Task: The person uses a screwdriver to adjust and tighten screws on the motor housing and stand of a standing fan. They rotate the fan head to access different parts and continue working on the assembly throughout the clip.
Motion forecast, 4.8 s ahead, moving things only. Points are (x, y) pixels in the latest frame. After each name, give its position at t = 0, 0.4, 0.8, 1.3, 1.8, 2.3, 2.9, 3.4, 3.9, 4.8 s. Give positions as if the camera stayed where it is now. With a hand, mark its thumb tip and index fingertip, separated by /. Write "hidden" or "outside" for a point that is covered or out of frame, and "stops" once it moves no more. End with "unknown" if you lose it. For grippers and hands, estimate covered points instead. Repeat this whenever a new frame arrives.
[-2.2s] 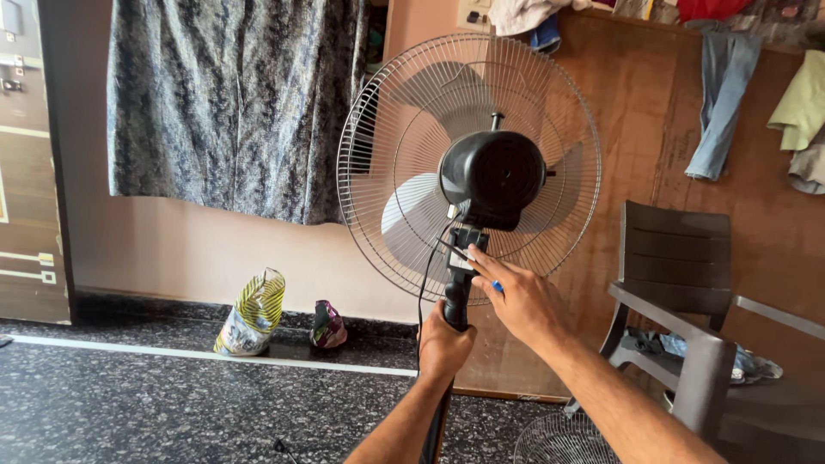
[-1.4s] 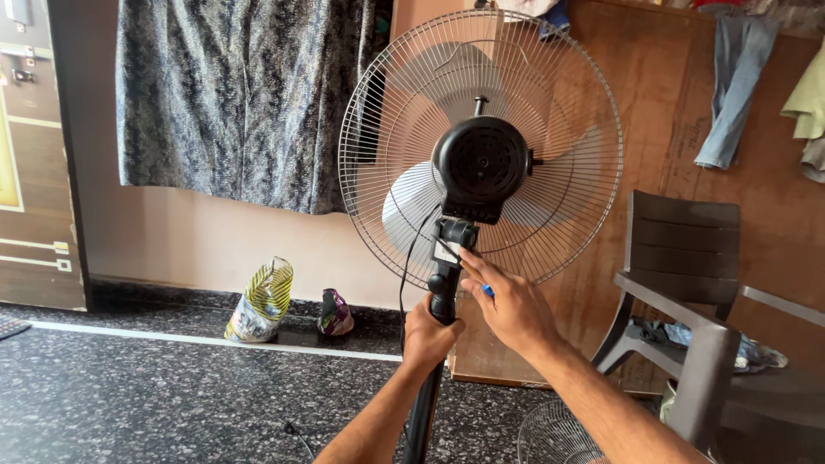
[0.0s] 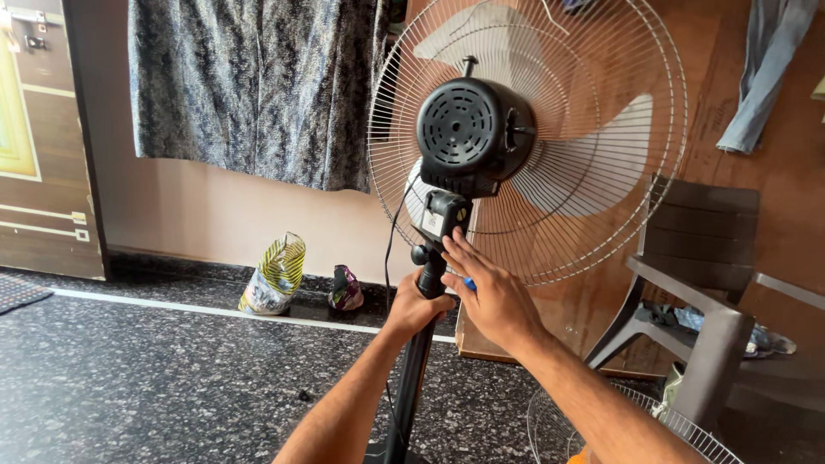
blue-handled screwdriver: (462, 276) (465, 287) (498, 295) (526, 258) (521, 237) (509, 235) (514, 230) (511, 229) (509, 228) (548, 256)
left hand: (451, 301)/(445, 285) (460, 308)/(456, 292) (462, 310)/(454, 298) (462, 306)/(451, 297) (477, 269)/(463, 265) (469, 257)/(462, 268) (469, 258)/(462, 267) (467, 257)/(457, 271) (467, 257)/(456, 268) (465, 285)/(421, 252)
right hand: (443, 281)/(445, 237) (450, 291)/(451, 250) (482, 297)/(483, 267) (528, 275)/(527, 251) (539, 253)/(514, 236) (551, 253)/(507, 229) (555, 243)/(503, 219) (550, 244)/(502, 223) (552, 244)/(501, 219) (548, 289)/(525, 244)

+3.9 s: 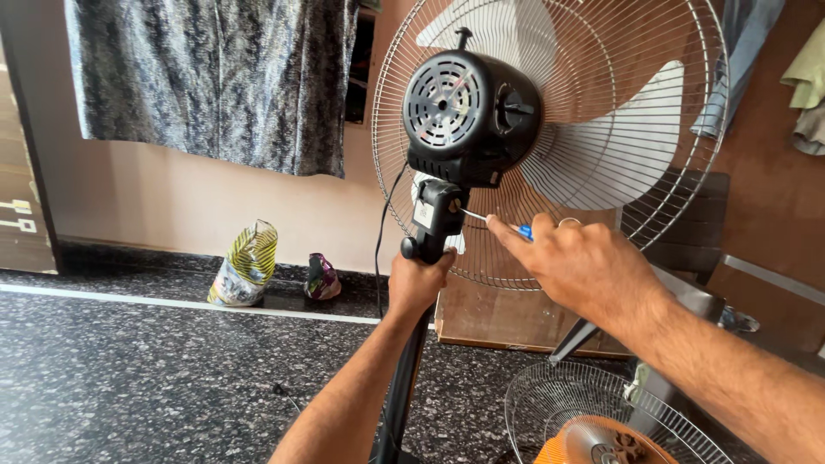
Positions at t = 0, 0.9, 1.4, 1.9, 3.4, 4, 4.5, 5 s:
black pedestal fan: (469, 120) (471, 122) (462, 138) (462, 138) (462, 138) (488, 153) (475, 145) (481, 150)
blue-handled screwdriver: (509, 227) (551, 257) (587, 362) (567, 436) outside hidden hidden hidden
small brown rag: (628, 447) (628, 447) (628, 447) (628, 447) (548, 356) (510, 295) (490, 133) (436, 150)
left hand: (454, 253)/(442, 264) (453, 283)/(405, 249) (567, 419)/(558, 365) (553, 440)/(555, 401) (563, 369)/(567, 356) (485, 293)/(466, 267) (466, 289)/(421, 263) (460, 279)/(443, 289)
right hand: (548, 240)/(493, 214) (543, 287)/(519, 239) (591, 378)/(594, 353) (574, 439)/(575, 434) (566, 361)/(555, 338) (504, 305)/(499, 270) (511, 129)/(496, 106) (450, 165)/(428, 149)

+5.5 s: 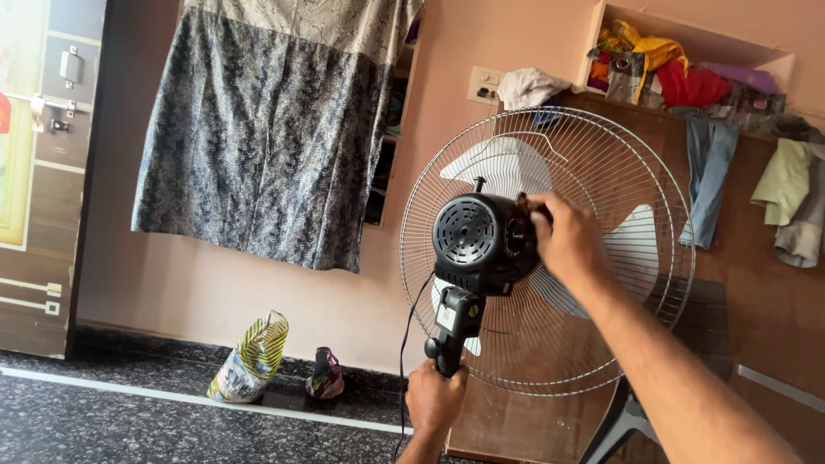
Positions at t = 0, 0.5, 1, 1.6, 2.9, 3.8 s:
small brown rag: (528, 206) (538, 260) (475, 225) (446, 246) (499, 289) (482, 309)
right hand: (534, 214)/(530, 201) (523, 261)/(535, 251) (481, 250)/(482, 234) (457, 275)/(436, 257) (488, 290)/(496, 276) (481, 319)/(484, 302)

